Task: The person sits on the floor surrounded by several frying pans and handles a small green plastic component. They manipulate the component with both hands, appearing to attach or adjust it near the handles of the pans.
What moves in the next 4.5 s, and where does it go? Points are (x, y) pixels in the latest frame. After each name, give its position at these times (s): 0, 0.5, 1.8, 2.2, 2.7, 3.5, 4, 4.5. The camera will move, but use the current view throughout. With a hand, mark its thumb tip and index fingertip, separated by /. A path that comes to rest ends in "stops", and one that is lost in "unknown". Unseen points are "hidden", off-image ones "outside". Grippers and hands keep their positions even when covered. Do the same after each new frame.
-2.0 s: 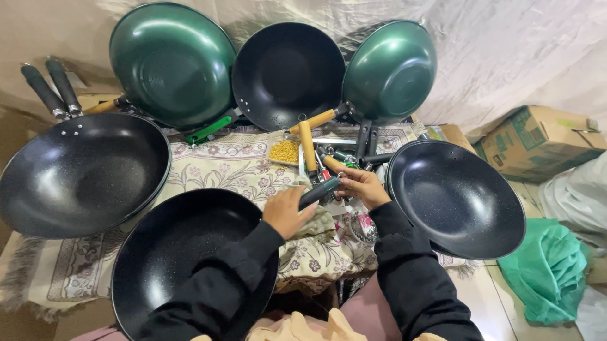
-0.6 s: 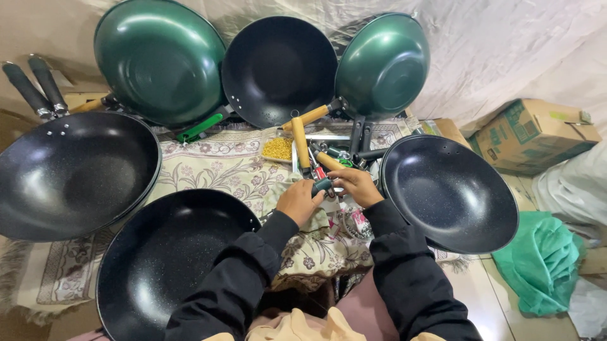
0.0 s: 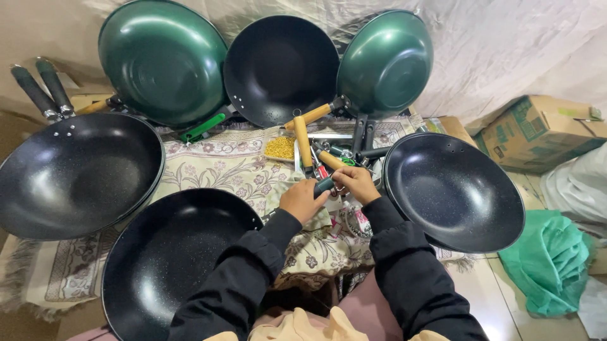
left hand: (329, 193)/(316, 185) (330, 193)/(319, 186) (329, 196)/(320, 187) (330, 196)/(320, 189) (331, 196)/(322, 189) (330, 196)/(319, 188) (329, 194)/(319, 187) (321, 204)/(310, 198)

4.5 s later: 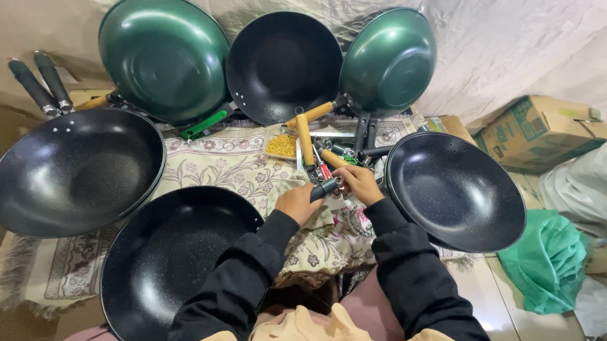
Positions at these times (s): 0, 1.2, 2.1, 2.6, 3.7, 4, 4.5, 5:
left hand: (321, 201)/(310, 194) (334, 198)/(322, 188) stops
right hand: (338, 170)/(333, 173) (333, 175)/(340, 184) (338, 184)/(337, 180) (336, 178)/(339, 184) (335, 181)/(333, 180) (335, 178)/(331, 170) (333, 179)/(332, 171) (344, 188)/(336, 176)

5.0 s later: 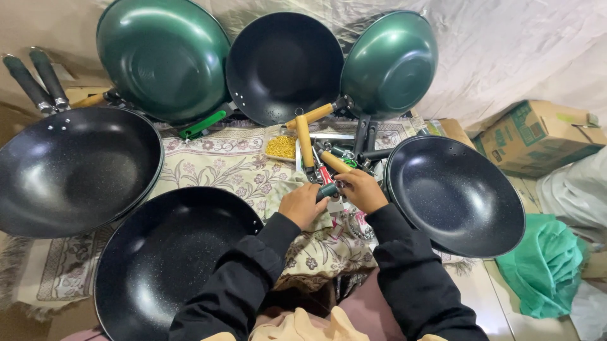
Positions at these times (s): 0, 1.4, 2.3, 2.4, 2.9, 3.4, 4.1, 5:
right hand: (343, 188)/(335, 177) (342, 183)/(335, 179) (335, 184)/(335, 183) (336, 179)/(337, 182) (336, 176)/(339, 187) (338, 189)/(336, 179) (338, 187)/(333, 182) (333, 176)/(330, 176)

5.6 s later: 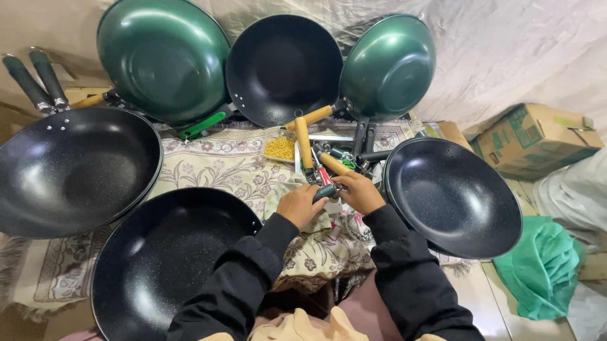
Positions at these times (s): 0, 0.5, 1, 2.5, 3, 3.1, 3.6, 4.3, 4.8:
black wok with green-tipped dark handle: (178, 265) (178, 266) (179, 266) (188, 264) (193, 264) (194, 266) (194, 263) (191, 255) (197, 259)
left hand: (326, 198)/(318, 189) (325, 198)/(317, 188) (325, 198)/(317, 189) (298, 216)/(293, 207) (302, 219)/(296, 209) (301, 219)/(296, 210) (300, 219)/(295, 209) (297, 214)/(292, 204) (277, 169)/(272, 167)
right hand: (338, 189)/(332, 178) (333, 186)/(328, 181) (334, 183)/(332, 184) (334, 175)/(335, 185) (337, 180)/(338, 191) (337, 180)/(338, 191) (335, 177)/(338, 187) (332, 175)/(338, 181) (302, 160)/(306, 158)

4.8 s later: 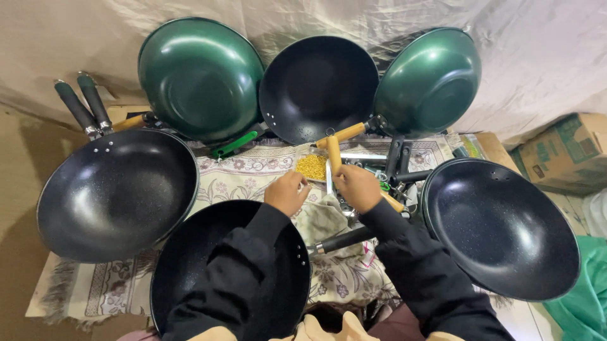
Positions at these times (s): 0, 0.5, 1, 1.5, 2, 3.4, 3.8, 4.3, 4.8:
tiny metal tag pin: hidden hidden hidden (316, 154) (317, 155) (346, 204) (370, 198) (389, 192) (388, 181)
left hand: (309, 188)/(303, 186) (304, 173)/(305, 176) (308, 165)/(305, 165) (311, 156)/(309, 158) (313, 155)/(311, 157) (357, 215)/(357, 203) (354, 199)/(355, 206) (377, 205)/(376, 212) (379, 186)/(380, 179)
right hand: (335, 179)/(339, 176) (312, 171)/(314, 173) (309, 170)/(314, 168) (321, 154)/(322, 152) (321, 155)/(323, 150) (360, 205)/(362, 202) (373, 196)/(375, 197) (396, 185)/(403, 193) (392, 179)/(394, 186)

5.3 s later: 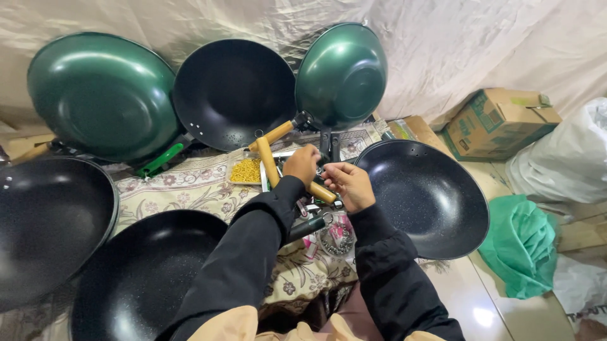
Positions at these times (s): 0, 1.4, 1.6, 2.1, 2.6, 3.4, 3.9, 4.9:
small green and black hang tag: hidden (240, 278) (247, 284) (243, 287) stops
tiny metal tag pin: (323, 168) (241, 268) (239, 270) (236, 271) (240, 273) stops
left hand: (319, 156)/(317, 155) (246, 280)/(240, 256) (249, 282)/(244, 259) (247, 275)/(245, 257) (250, 279)/(246, 257) (246, 280)/(242, 258) (241, 278)/(241, 261) (247, 277)/(236, 258)
right hand: (327, 167)/(326, 166) (241, 270)/(240, 263) (240, 270)/(238, 269) (242, 269)/(237, 270) (244, 267)/(243, 276) (242, 270)/(244, 277) (242, 271)/(243, 277) (241, 278)/(247, 281)

